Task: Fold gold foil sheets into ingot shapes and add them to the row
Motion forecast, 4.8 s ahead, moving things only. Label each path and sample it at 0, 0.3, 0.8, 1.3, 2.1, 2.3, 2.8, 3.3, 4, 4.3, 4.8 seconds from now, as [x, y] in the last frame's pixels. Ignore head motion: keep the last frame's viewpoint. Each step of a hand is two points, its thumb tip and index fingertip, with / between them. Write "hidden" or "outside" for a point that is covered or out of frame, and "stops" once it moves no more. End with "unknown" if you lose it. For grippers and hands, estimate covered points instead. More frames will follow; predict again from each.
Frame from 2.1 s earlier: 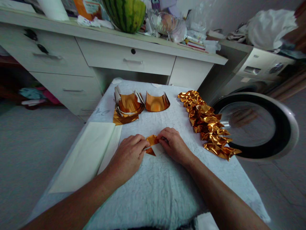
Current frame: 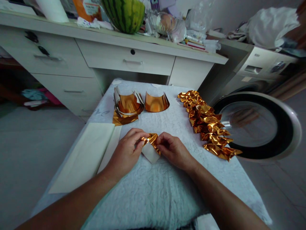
left hand: [143, 140]/[150, 138] [142, 143]/[151, 139] [146, 145]/[154, 144] [146, 155]/[153, 150] [152, 156]/[156, 154] [151, 155]/[155, 156] [155, 156]/[154, 159] [153, 152]/[153, 157] [151, 150]/[152, 153] stops
right hand: [157, 147]/[158, 148] [158, 147]/[155, 147] [155, 155]/[154, 148] [158, 159]/[155, 151] [162, 158]/[159, 151] [163, 158]/[159, 154] [161, 153]/[159, 156] [162, 151]/[160, 148] stops

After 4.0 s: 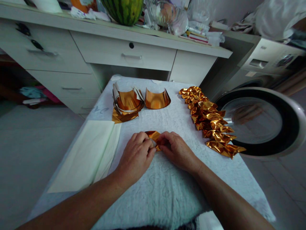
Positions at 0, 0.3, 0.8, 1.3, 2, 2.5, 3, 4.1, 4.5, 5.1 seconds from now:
left hand: [153, 148]/[153, 151] [152, 147]/[153, 151] [152, 147]/[153, 150] [152, 147]/[153, 149] [154, 148]/[159, 147] [153, 149]/[160, 143] [154, 148]/[159, 145] [153, 149]/[158, 147] [153, 153]/[158, 150] [154, 151]/[155, 152]

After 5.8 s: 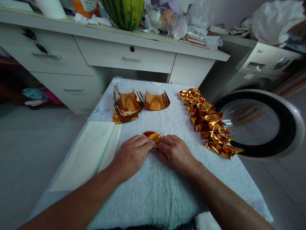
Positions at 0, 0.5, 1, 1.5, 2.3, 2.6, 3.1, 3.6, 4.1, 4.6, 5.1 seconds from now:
folded gold foil ingot: [153, 137] [151, 140] [152, 140] [153, 141] [152, 142] [151, 142] [151, 142] [151, 142] stops
left hand: [149, 149]/[154, 150] [142, 145]/[144, 137] [147, 148]/[150, 150] [147, 146]/[148, 146] [144, 143]/[143, 147] [144, 143]/[141, 148] [143, 143]/[140, 148] [142, 144]/[140, 148] [140, 145]/[149, 142] [142, 144]/[149, 141] [139, 145]/[150, 142]
right hand: [159, 150]/[158, 152] [159, 146]/[159, 149] [161, 146]/[158, 146] [161, 145]/[158, 146] [159, 140]/[161, 145] [159, 140]/[163, 145] [158, 140]/[163, 145] [158, 140]/[163, 145] [157, 140]/[153, 144] [152, 142]/[154, 142] [148, 144]/[154, 142]

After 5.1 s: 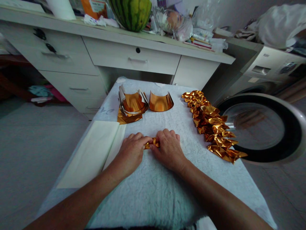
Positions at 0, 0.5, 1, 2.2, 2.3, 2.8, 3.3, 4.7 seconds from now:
left hand: [142, 145]/[153, 143] [143, 145]/[153, 142] [143, 144]/[153, 143] [150, 143]/[153, 140] [150, 144]/[153, 140] [150, 144]/[154, 139] [152, 143]/[155, 140] [148, 136]/[150, 144]
right hand: [151, 144]/[157, 142] [162, 143]/[166, 139] [169, 144]/[168, 139] [164, 145]/[161, 142] [164, 145]/[161, 141] [164, 140]/[161, 140] [163, 138]/[162, 142] [165, 145]/[163, 144]

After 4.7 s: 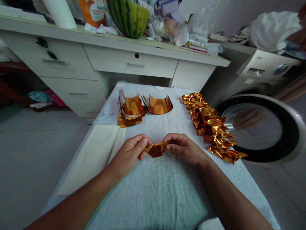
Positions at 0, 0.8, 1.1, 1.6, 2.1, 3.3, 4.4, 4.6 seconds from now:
folded gold foil ingot: [156, 149] [159, 145] [160, 146] [159, 148] [161, 149] [161, 151] [161, 145] [160, 146]
left hand: [149, 139]/[151, 147] [151, 144]/[151, 148] [151, 148]/[151, 145] [153, 151]/[153, 148] [155, 152]/[154, 150] [156, 153]/[154, 152] [151, 152]/[158, 154] [151, 153]/[157, 154]
right hand: [165, 148]/[164, 146] [172, 146]/[169, 143] [172, 147]/[169, 145] [171, 148]/[168, 144] [173, 152]/[170, 147] [171, 152]/[169, 148] [170, 136]/[167, 138] [165, 140]/[167, 140]

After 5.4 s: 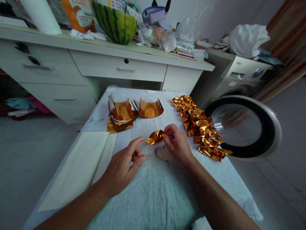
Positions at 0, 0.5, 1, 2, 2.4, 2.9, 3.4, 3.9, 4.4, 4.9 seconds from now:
folded gold foil ingot: [156, 137] [195, 100] hidden hidden hidden hidden hidden hidden hidden hidden
gold foil sheet: [150, 109] [150, 109] [150, 109] [150, 109] [150, 109] [151, 111] [151, 111] [153, 121] [150, 142] [152, 147]
left hand: [144, 156]/[146, 140] [144, 158]/[149, 150] [142, 159]/[148, 157] [143, 160]/[148, 161] [144, 160]/[148, 161] [144, 160]/[149, 161] [143, 160]/[148, 162] [141, 158]/[147, 154] [127, 152]/[138, 137] [140, 160]/[145, 162]
right hand: [165, 136]/[164, 135] [204, 102]/[203, 100] [202, 100]/[203, 98] [160, 110]/[164, 114] [162, 109]/[164, 112] [165, 112]/[165, 113] [164, 112]/[164, 114] [168, 119]/[167, 124] [165, 129]/[167, 134] [160, 135]/[161, 136]

